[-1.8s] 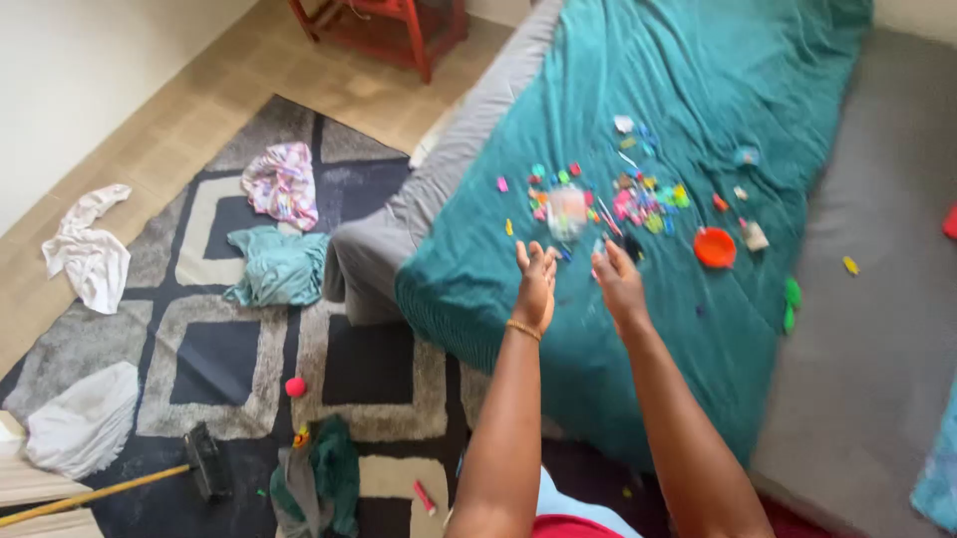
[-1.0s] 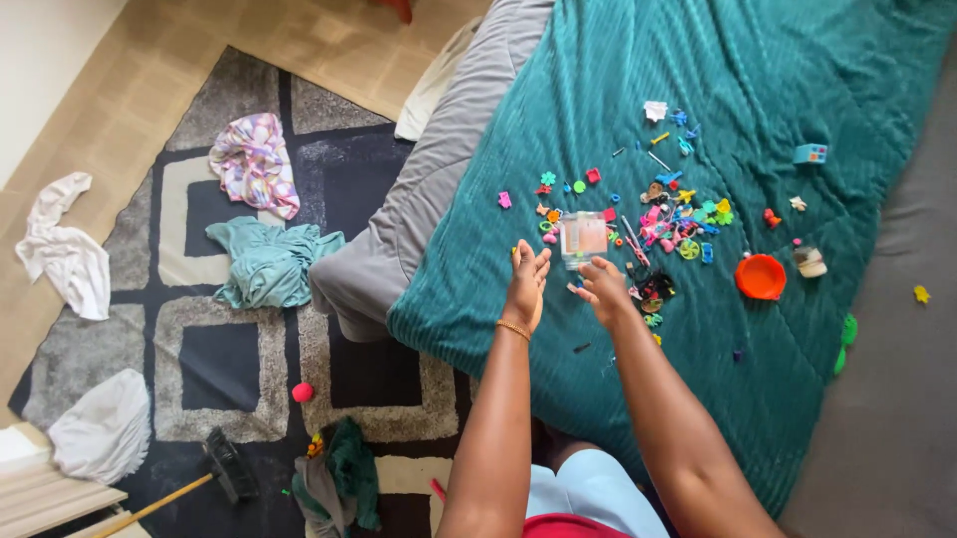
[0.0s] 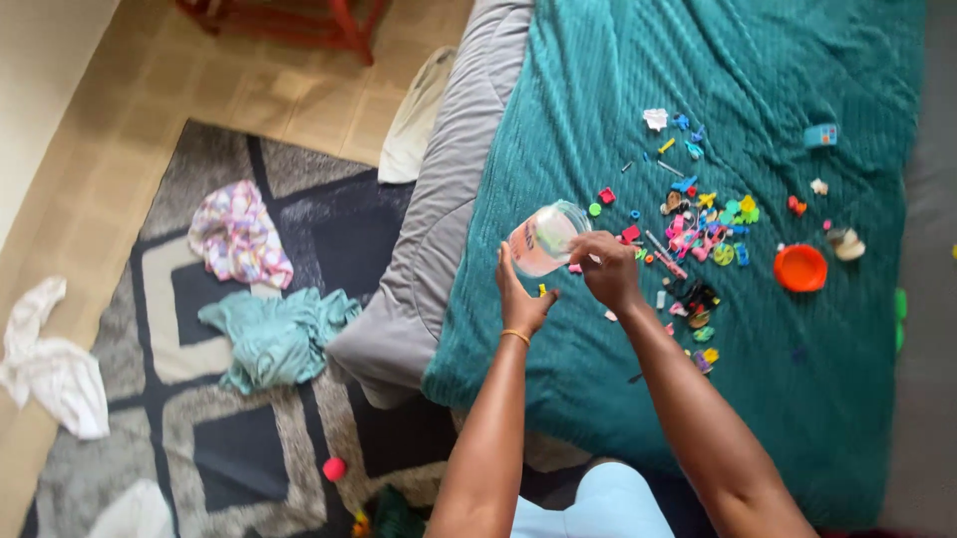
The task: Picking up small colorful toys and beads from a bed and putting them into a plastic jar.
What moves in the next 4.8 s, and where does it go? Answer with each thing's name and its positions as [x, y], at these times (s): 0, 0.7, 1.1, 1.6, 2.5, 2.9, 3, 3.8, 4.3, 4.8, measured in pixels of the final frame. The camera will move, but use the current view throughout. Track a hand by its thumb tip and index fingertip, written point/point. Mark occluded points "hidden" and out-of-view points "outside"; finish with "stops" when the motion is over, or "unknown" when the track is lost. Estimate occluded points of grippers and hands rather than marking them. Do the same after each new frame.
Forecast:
clear plastic peanut butter jar: [547, 239] [496, 253] [507, 258] [498, 258] [494, 245] [493, 248] [494, 248] [523, 223] [536, 232] [541, 239]
flat magenta toy: [512, 246] [512, 246] [512, 246] [512, 246] [512, 246] [521, 262] [537, 258] [578, 257] [549, 244] [533, 244]
mint green clover toy: [551, 212] [551, 212] [551, 212] [551, 212] [551, 212] [551, 212] [551, 212] [569, 251] [549, 249] [529, 248]
left hand: [559, 292]/[505, 242] [508, 261]/[472, 244] [507, 258]/[485, 244] [504, 261]/[479, 242] [509, 261]/[478, 236] [509, 262]/[477, 237] [510, 263]/[479, 237] [519, 237]/[501, 225] [534, 241]/[519, 219] [540, 258]/[527, 222]
right hand: [580, 256]/[576, 258] [548, 273]/[558, 260] [536, 267]/[553, 249] [524, 275]/[536, 255] [510, 277]/[513, 266] [522, 276]/[527, 264] [540, 265]/[546, 253] [580, 250]/[588, 244] [550, 246]/[556, 230] [544, 245]/[540, 237]

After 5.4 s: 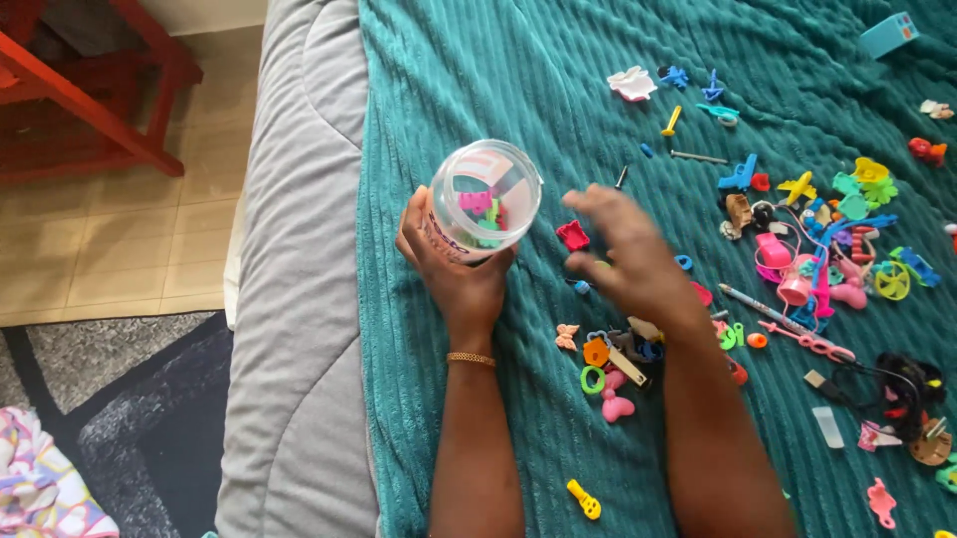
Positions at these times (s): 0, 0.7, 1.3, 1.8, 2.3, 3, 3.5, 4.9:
clear plastic peanut butter jar: [481, 203] [536, 217] [527, 213] [523, 203] [537, 201] [566, 215] [557, 210] [570, 207]
red square toy: [573, 235] [680, 164] hidden hidden hidden hidden hidden hidden
flat white toy: [631, 84] [631, 84] [637, 96] [620, 201] [601, 234] [645, 189] hidden hidden
small blue toy: [674, 76] [674, 76] [628, 158] [592, 221] hidden hidden hidden hidden
dark blue anchor-shaped toy: [713, 87] [713, 87] [713, 87] [713, 87] [713, 87] [713, 87] [713, 87] [724, 157]
turquoise toy: [719, 112] [719, 112] [719, 112] [719, 112] [719, 112] [719, 112] [719, 112] [747, 196]
left hand: [521, 234]/[424, 191] [554, 250]/[477, 185] [561, 252]/[478, 189] [558, 252]/[476, 187] [565, 255]/[486, 183] [591, 272]/[526, 179] [583, 260]/[509, 178] [592, 263]/[521, 177]
right hand: [576, 243]/[582, 190] [706, 189]/[712, 140] [621, 97]/[666, 59] [606, 220]/[614, 191] [603, 243]/[603, 207] [590, 207]/[635, 156] [625, 174]/[652, 137] [726, 178]/[729, 152]

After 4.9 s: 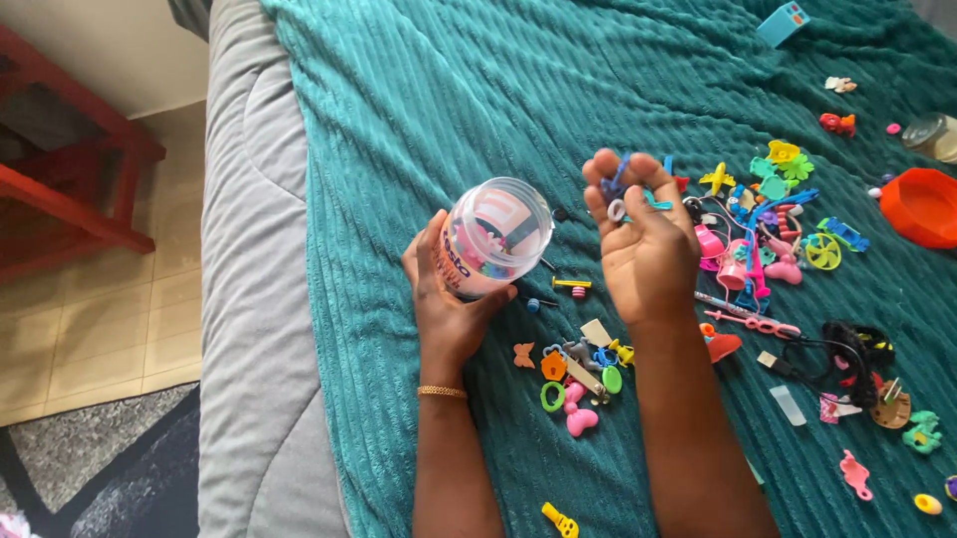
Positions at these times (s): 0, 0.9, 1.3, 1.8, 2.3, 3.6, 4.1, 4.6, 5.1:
clear plastic peanut butter jar: [492, 238] [490, 241] [500, 243] [485, 244] [479, 232] [483, 235] [473, 228] [488, 233] [453, 223]
long metal nail: [599, 186] [599, 186] [603, 227] [507, 242] hidden hidden hidden hidden hidden
small yellow stick toy: [571, 282] [571, 282] [571, 282] [571, 282] [571, 282] [571, 282] [563, 262] hidden hidden
pink striped bead: [579, 291] [579, 291] [579, 291] [579, 291] [579, 291] [579, 291] [568, 283] [558, 275] [549, 268]
left hand: [522, 288]/[440, 216] [519, 288]/[439, 214] [524, 295]/[446, 216] [515, 289]/[433, 220] [514, 285]/[423, 216] [515, 297]/[440, 218] [506, 282]/[419, 219] [517, 293]/[438, 214] [491, 275]/[396, 218]
right hand: [627, 190]/[626, 167] [619, 210]/[623, 163] [614, 229]/[607, 216] [537, 243]/[555, 217] [572, 245]/[548, 233] [542, 222]/[535, 193] [568, 273]/[553, 257] [555, 211]/[526, 189] [544, 283]/[522, 273]

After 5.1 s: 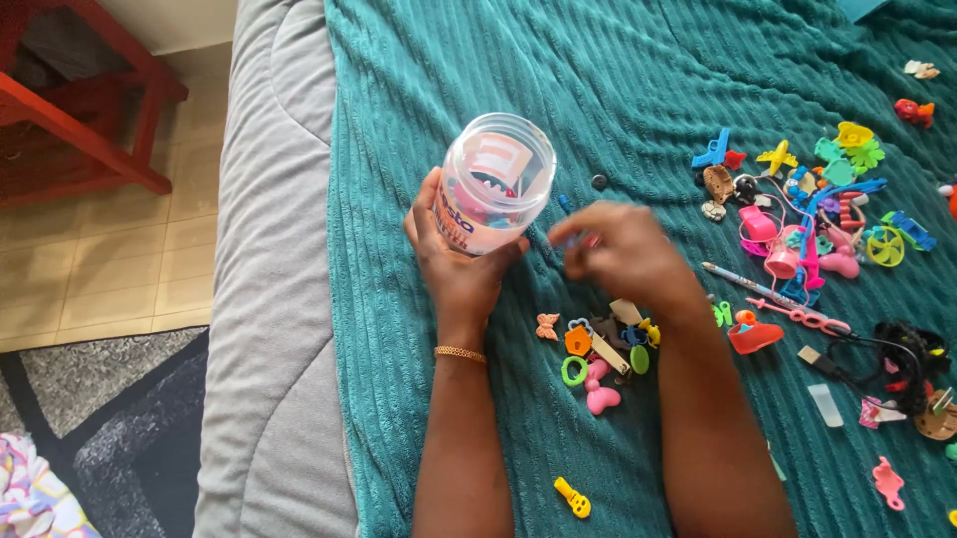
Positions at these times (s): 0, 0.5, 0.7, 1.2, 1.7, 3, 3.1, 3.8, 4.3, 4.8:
clear plastic peanut butter jar: [495, 184] [535, 202] [538, 204] [485, 182] [488, 185] [491, 193] [493, 194] [494, 191] [488, 191] [454, 186]
pink bow toy: [600, 389] [600, 389] [600, 389] [600, 389] [600, 389] [589, 402] [592, 358] [586, 169] [586, 169] hidden
green ring: [574, 369] [574, 369] [574, 369] [574, 369] [574, 369] [564, 386] [565, 354] [574, 151] [574, 151] hidden
orange flat toy: [577, 341] [577, 341] [577, 341] [577, 341] [577, 341] [568, 347] [571, 324] [565, 173] stops
metal nail clipper: [610, 354] [610, 354] [610, 354] [610, 354] [610, 354] hidden hidden [585, 198] [605, 192] [471, 152]
left hand: [528, 242]/[436, 173] [548, 264]/[481, 170] [549, 269]/[486, 170] [526, 237]/[432, 179] [527, 244]/[434, 179] [528, 250]/[441, 183] [530, 253]/[440, 185] [529, 248]/[443, 183] [524, 251]/[442, 180] [510, 236]/[421, 181]
right hand: [581, 256]/[558, 245] [606, 174]/[592, 149] [626, 165]/[620, 125] [600, 214]/[578, 173] [559, 226]/[543, 205] [592, 426]/[536, 365] [580, 370]/[551, 344] [611, 189]/[607, 180] [616, 211]/[629, 191] [547, 231]/[568, 145]

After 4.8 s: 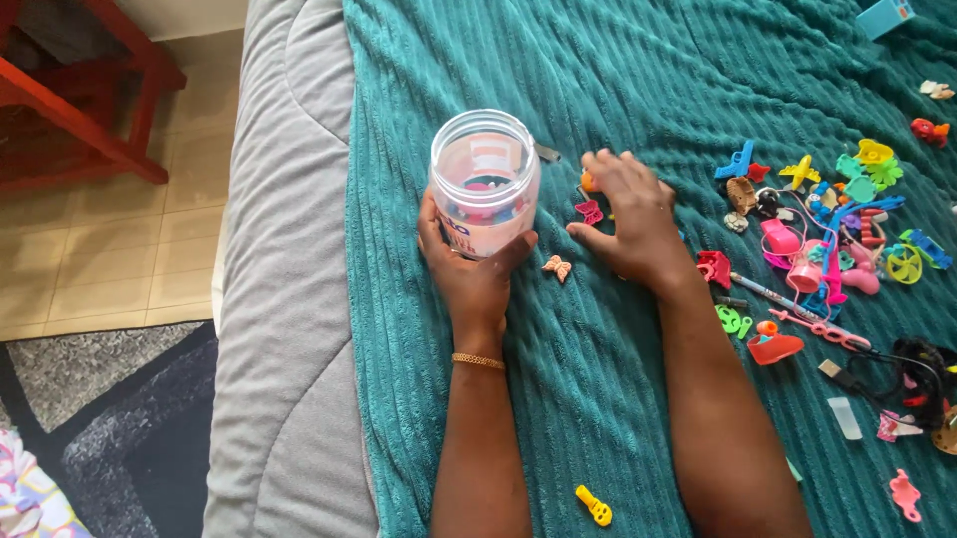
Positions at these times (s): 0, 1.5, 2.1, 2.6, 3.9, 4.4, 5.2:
clear plastic peanut butter jar: [483, 184] [547, 199] [498, 181] [499, 184] [527, 196] [527, 203] [614, 149]
peach butterfly toy: [556, 267] [556, 267] [556, 267] [556, 267] hidden [608, 190] hidden
yellow trophy toy: [610, 213] [610, 213] [619, 227] [670, 174] hidden hidden hidden
left hand: [540, 237]/[448, 178] [565, 261]/[497, 170] [543, 239]/[443, 176] [544, 243]/[447, 175] [538, 219]/[452, 168] [494, 218]/[497, 166] [546, 234]/[518, 171]
right hand: [570, 233]/[597, 146] [590, 187]/[589, 124] [616, 251]/[608, 232] [669, 187]/[652, 153] [564, 277]/[554, 265] [629, 225]/[612, 203] [609, 237]/[650, 122]

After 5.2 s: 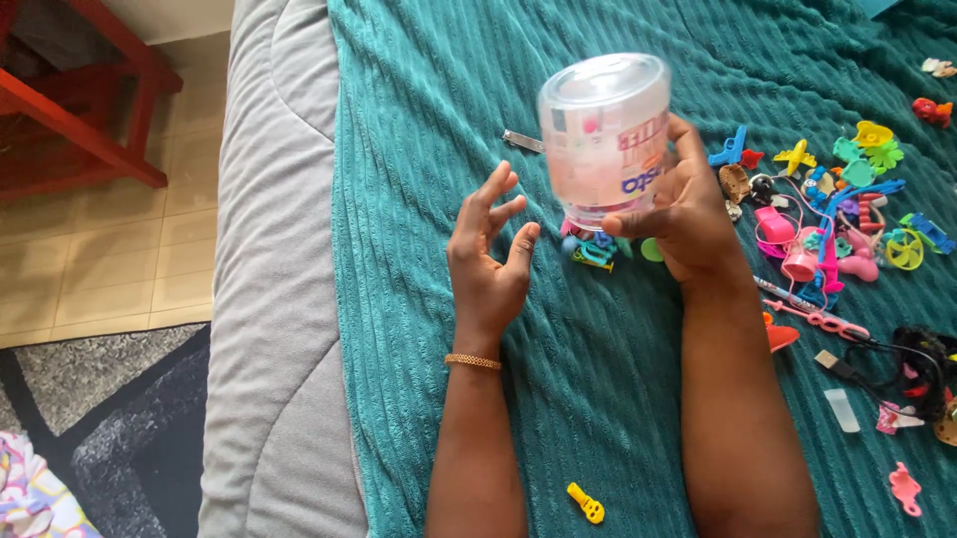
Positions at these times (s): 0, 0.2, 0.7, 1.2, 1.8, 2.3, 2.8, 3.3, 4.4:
clear plastic peanut butter jar: [606, 138] [590, 144] [476, 175] [441, 184] [477, 175] [409, 190] [409, 190] [441, 187] [492, 193]
green ring: hidden hidden hidden hidden hidden hidden [663, 192] [710, 167] hidden
orange flat toy: hidden hidden hidden hidden hidden hidden [654, 210] [671, 195] hidden
left hand: [538, 228]/[507, 163] [559, 234]/[515, 164] [537, 233]/[460, 164] [390, 221]/[451, 165] [533, 218]/[425, 171] [409, 218]/[406, 178] [411, 218]/[404, 178] [429, 220]/[445, 170] [445, 219]/[480, 171]
right hand: [602, 228]/[643, 109] [591, 232]/[637, 114] [533, 267]/[556, 137] [626, 168]/[640, 137] [643, 154]/[654, 132] [569, 287]/[545, 264] [699, 163]/[684, 141] [664, 171]/[663, 145] [547, 202]/[520, 180]

